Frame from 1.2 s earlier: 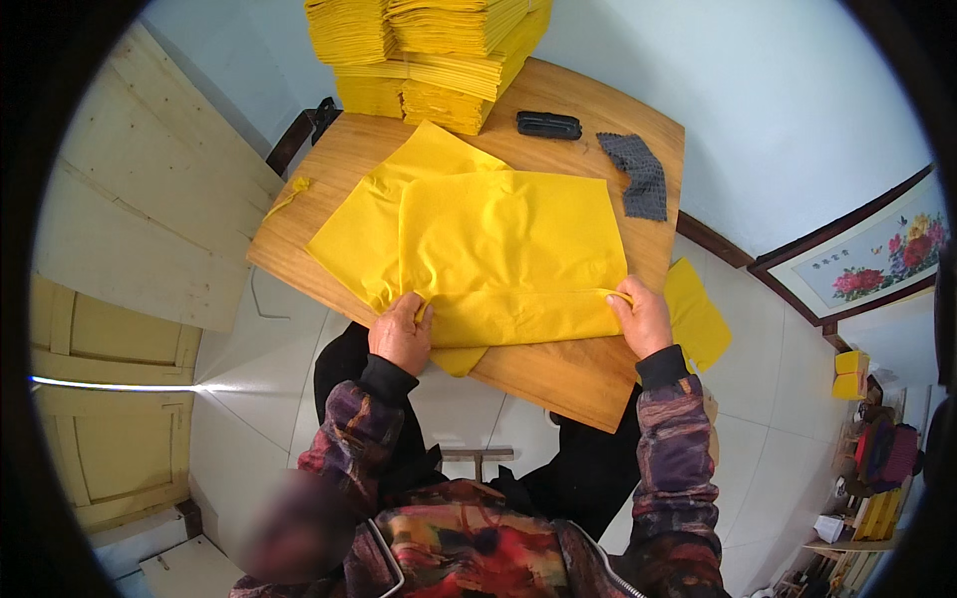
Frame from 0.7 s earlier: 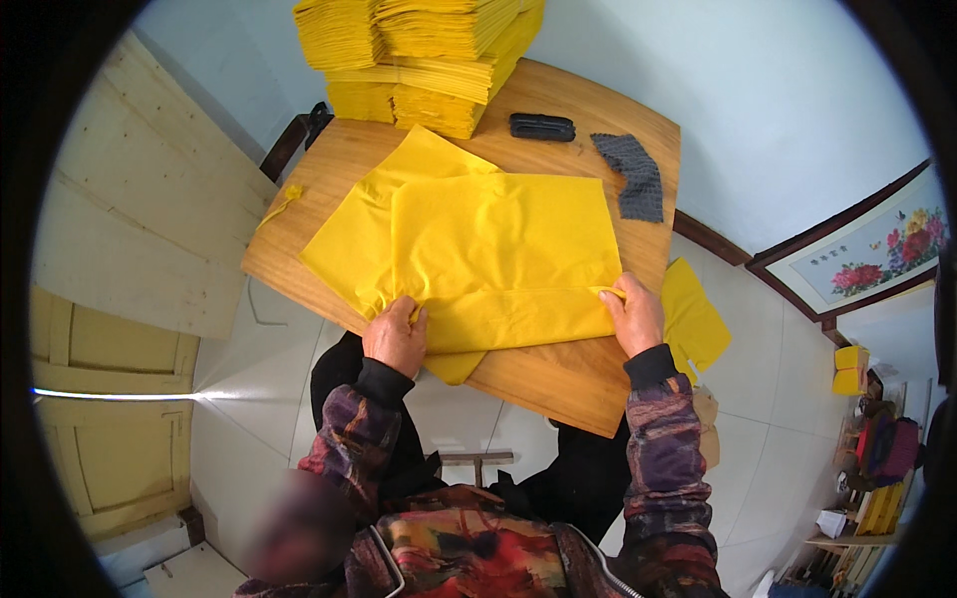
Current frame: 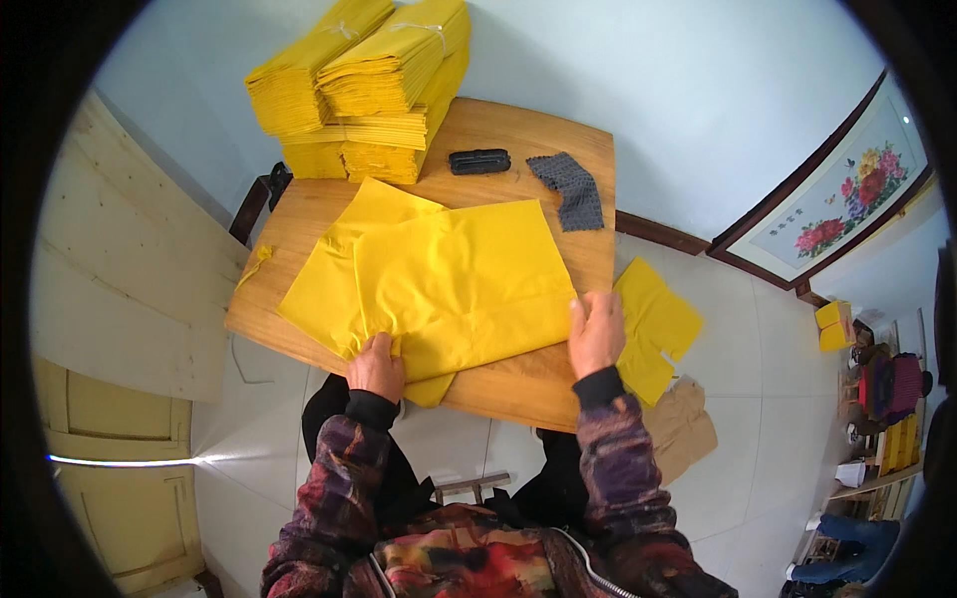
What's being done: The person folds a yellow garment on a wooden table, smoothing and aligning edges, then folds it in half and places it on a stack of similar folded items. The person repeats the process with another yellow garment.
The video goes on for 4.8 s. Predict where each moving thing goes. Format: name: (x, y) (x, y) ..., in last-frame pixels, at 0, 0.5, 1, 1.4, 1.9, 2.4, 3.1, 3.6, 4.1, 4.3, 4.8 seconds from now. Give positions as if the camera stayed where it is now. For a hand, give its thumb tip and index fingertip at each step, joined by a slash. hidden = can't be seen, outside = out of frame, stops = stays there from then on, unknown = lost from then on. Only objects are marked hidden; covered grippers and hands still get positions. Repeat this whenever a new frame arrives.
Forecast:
left hand: (392, 354)/(386, 347) (393, 352)/(387, 346) (395, 350)/(387, 347) (396, 345)/(385, 350) (394, 352)/(384, 350) (392, 361)/(385, 356) (383, 337)/(374, 339) (385, 336)/(374, 338) (388, 346)/(378, 338) (389, 340)/(379, 327) (382, 339)/(380, 312)
right hand: (570, 307)/(588, 302) (482, 351)/(484, 313) (488, 342)/(496, 306) (579, 307)/(590, 297) (551, 322)/(538, 281) (561, 340)/(556, 307) (570, 307)/(577, 297) (571, 305)/(577, 295) (570, 307)/(574, 303) (564, 306)/(571, 294) (555, 308)/(567, 287)

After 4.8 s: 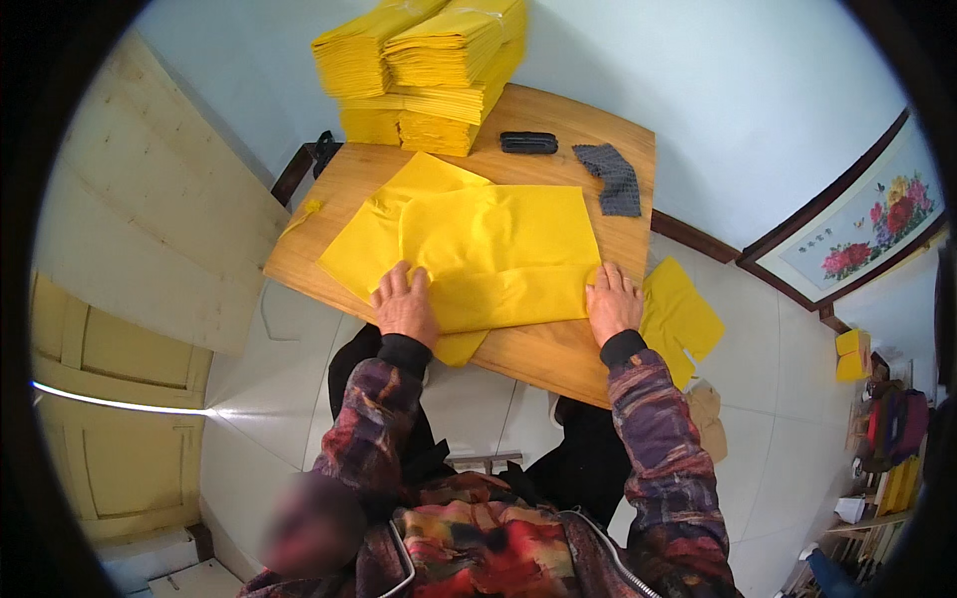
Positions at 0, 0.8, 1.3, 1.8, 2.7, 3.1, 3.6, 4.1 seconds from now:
left hand: (421, 297)/(422, 271) (460, 337)/(442, 289) (453, 336)/(438, 288) (462, 337)/(442, 288) (415, 321)/(396, 283) (439, 332)/(431, 297) (443, 336)/(430, 299) (433, 339)/(422, 300)
right hand: (589, 289)/(602, 270) (593, 290)/(606, 269) (448, 336)/(464, 291) (566, 320)/(599, 280) (494, 337)/(497, 293) (492, 338)/(496, 294) (453, 335)/(451, 302) (545, 321)/(568, 277)

